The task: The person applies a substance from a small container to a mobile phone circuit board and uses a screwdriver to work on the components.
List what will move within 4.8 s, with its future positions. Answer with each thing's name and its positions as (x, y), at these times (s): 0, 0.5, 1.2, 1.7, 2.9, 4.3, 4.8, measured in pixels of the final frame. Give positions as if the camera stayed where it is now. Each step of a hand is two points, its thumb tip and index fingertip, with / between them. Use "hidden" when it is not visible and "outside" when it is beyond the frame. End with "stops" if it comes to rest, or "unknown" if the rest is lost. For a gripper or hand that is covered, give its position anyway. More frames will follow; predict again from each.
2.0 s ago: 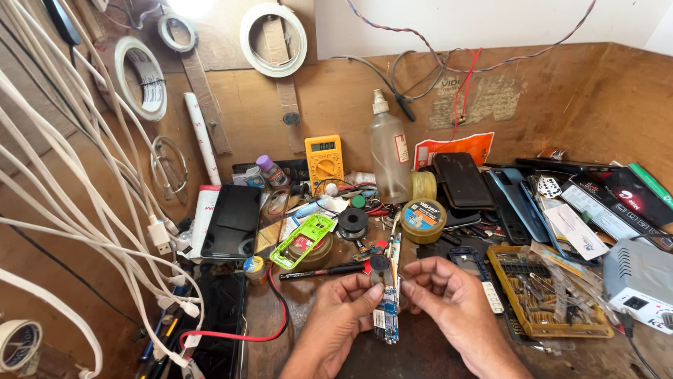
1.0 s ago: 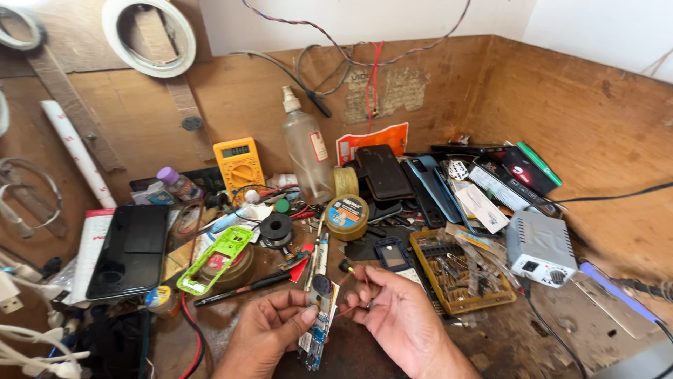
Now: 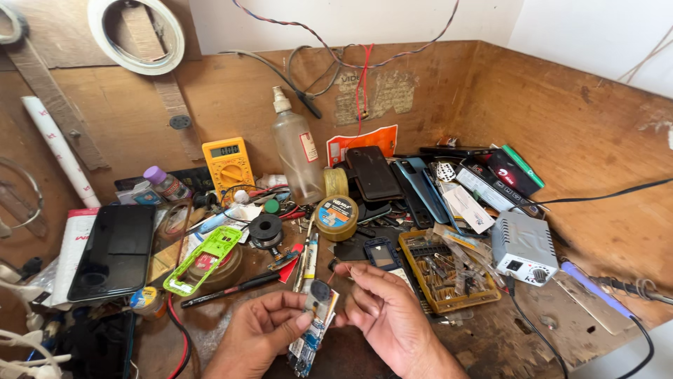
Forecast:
blue phone circuit board: (312, 327) (319, 330) (310, 324) (309, 320) (309, 315) (333, 322) (333, 324)
thin red rubber band: (332, 282) (325, 284) (320, 310) (320, 308) (333, 307) (346, 331) (348, 332)
left hand: (308, 322)/(310, 309) (319, 322)/(325, 304) (310, 311)/(311, 297) (308, 309)/(308, 293) (307, 304)/(304, 289) (326, 323)/(331, 301) (327, 323)/(331, 303)
right hand: (361, 269)/(339, 272) (353, 277)/(331, 271) (343, 304)/(343, 319) (340, 305)/(339, 310) (362, 283)/(350, 291) (357, 273)/(352, 285) (350, 276)/(341, 285)

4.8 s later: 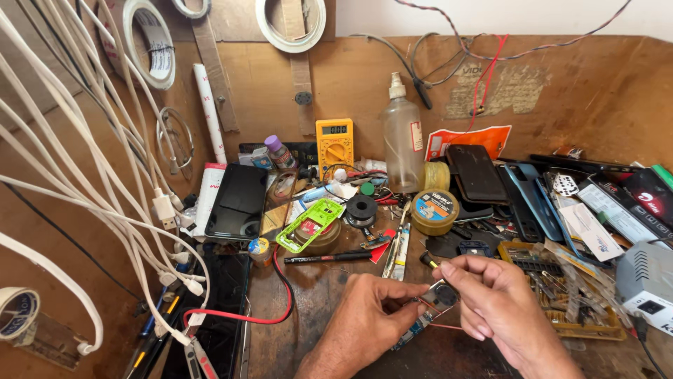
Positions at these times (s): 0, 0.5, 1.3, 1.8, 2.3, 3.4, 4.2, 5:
blue phone circuit board: (426, 312) (406, 323) (408, 295) (411, 297) (414, 298) (378, 274) (391, 277) (393, 279)
thin red rubber band: (442, 323) (429, 307) (411, 284) (415, 285) (416, 286) (379, 269) (392, 272) (395, 275)
left hand: (423, 309)/(427, 291) (411, 301)/(416, 290) (408, 285)/(409, 276) (406, 292)/(411, 270) (410, 291)/(415, 271) (360, 253)/(401, 262) (371, 254)/(406, 266) (377, 255)/(409, 269)
right hand: (450, 269)/(437, 276) (418, 292)/(419, 288) (423, 304)/(427, 280) (433, 303)/(442, 269) (433, 297)/(444, 263) (436, 296)/(428, 289) (409, 272)/(402, 250) (411, 259)/(414, 257)

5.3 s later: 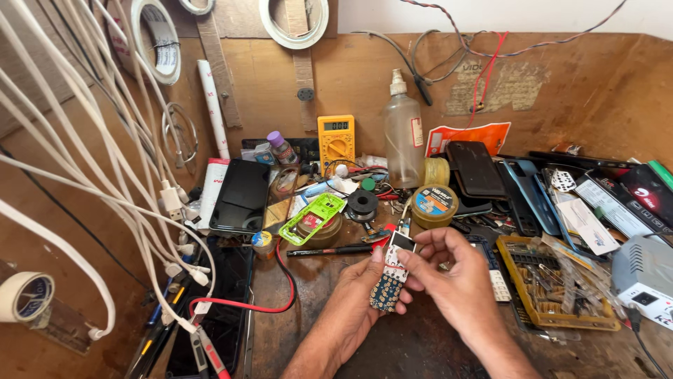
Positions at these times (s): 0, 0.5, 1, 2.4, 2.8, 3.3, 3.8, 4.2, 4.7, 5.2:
blue phone circuit board: (392, 272) (401, 254) (433, 255) (430, 257) (431, 256) (434, 257) (434, 257) (438, 259) (427, 269) (424, 271)
thin red rubber band: (394, 267) hidden hidden hidden hidden hidden hidden hidden hidden (435, 272)
left hand: (377, 247)/(411, 263) (405, 264)/(404, 238) (386, 265)/(391, 253) (400, 283)/(401, 265) (399, 282)/(402, 263) (401, 281)/(401, 263) (398, 279)/(400, 259) (390, 270)/(393, 249) (385, 267)/(389, 251) (382, 261)/(388, 248)
right hand: (404, 255)/(413, 243) (425, 253)/(415, 263) (448, 251)/(440, 246) (435, 261)/(437, 250) (437, 258)/(438, 246) (439, 257)/(438, 249) (439, 258)/(440, 247) (445, 256)/(456, 235) (421, 277)/(436, 250) (422, 276)/(436, 254)

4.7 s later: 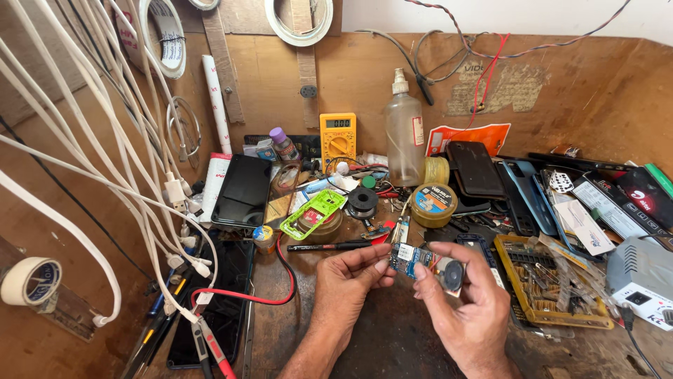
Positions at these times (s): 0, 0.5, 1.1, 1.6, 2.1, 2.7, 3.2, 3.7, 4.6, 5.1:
blue phone circuit board: (426, 264) (421, 267) (421, 267) (421, 266) (426, 262) (432, 260) (430, 261) (416, 262) (405, 260) (391, 252)
left hand: (385, 263)/(389, 246) (382, 257)/(388, 243) (385, 257)/(388, 243) (384, 259)/(388, 246) (384, 259)/(389, 245) (403, 277)/(397, 236) (405, 273)/(398, 240) (407, 268)/(395, 239) (416, 273)/(393, 242) (402, 262)/(378, 233)
right hand: (421, 272)/(435, 246) (422, 271)/(436, 250) (422, 271)/(436, 251) (420, 272)/(433, 251) (429, 263)/(440, 244) (444, 257)/(443, 243) (444, 257)/(437, 250) (442, 254)/(427, 254) (438, 256)/(423, 261) (437, 257)/(424, 259)

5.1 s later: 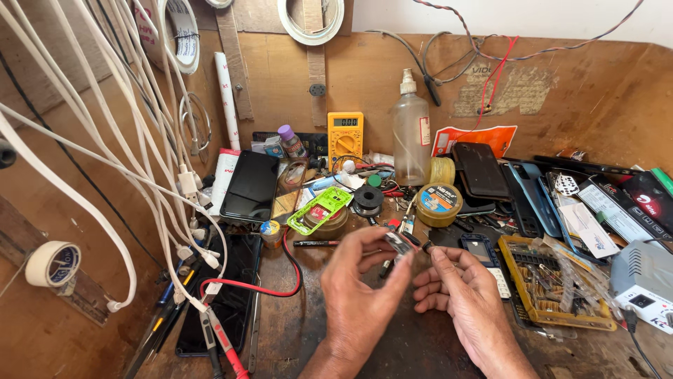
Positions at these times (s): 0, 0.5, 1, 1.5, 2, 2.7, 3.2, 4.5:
blue phone circuit board: (400, 243) (359, 243) (384, 283) (397, 292) (397, 281) stops
round amber flux container: (439, 210) (439, 210) (439, 210) (439, 210) (439, 210) (446, 205) (413, 223) (396, 230)
round lid with blue and orange label: (440, 199) (440, 199) (440, 199) (440, 199) (440, 199) (449, 197) (423, 210) (466, 237)
yellow-green screwdriver with black cap: hidden (507, 300) (507, 300) (507, 300) (477, 254) (544, 217) (507, 210) (471, 235)
left hand: (407, 257)/(384, 229) (357, 252)/(337, 225) (369, 298)/(351, 273) (372, 315)/(361, 271) (395, 279)/(375, 245) (460, 219)/(431, 180) (435, 239)/(398, 188) (416, 258)/(392, 205)
right hand: (441, 255)/(427, 257) (394, 275)/(407, 263) (433, 255)/(441, 249) (465, 263)/(470, 260) (451, 256)/(459, 257) (500, 238)/(507, 232) (487, 237)/(490, 216) (439, 250)/(491, 221)

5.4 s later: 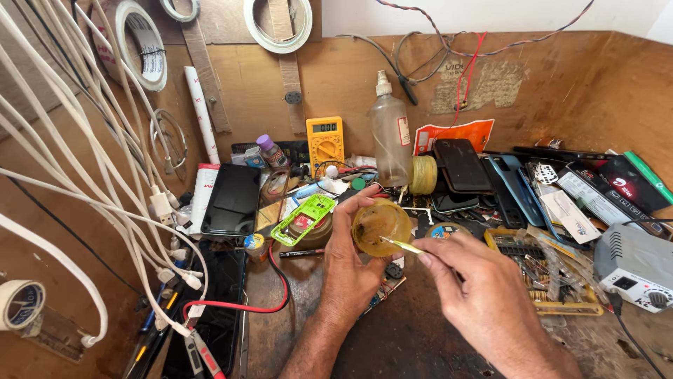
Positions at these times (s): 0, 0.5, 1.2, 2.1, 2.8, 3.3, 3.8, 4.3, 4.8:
round amber flux container: (382, 230) (385, 230) (369, 223) (318, 196) (322, 204) (318, 202) (326, 202) (361, 215) (360, 215)
yellow-green screwdriver with black cap: (409, 247) (394, 247) (437, 264) (460, 231) (459, 227) (459, 227) (459, 227) (459, 227) hidden
left hand: (404, 252)/(372, 202) (399, 253)/(375, 202) (390, 244)/(360, 195) (353, 204)/(300, 185) (353, 209)/(297, 188) (352, 209)/(295, 188) (358, 210)/(304, 185) (385, 228)/(343, 191) (385, 232)/(333, 192)
right hand: (425, 261)/(420, 245) (405, 259)/(405, 246) (452, 275)/(454, 261) (451, 231)/(453, 223) (422, 254)/(425, 246) (354, 260)/(351, 235) (472, 232)/(482, 227) (471, 227)/(480, 218) (384, 247)/(389, 236)

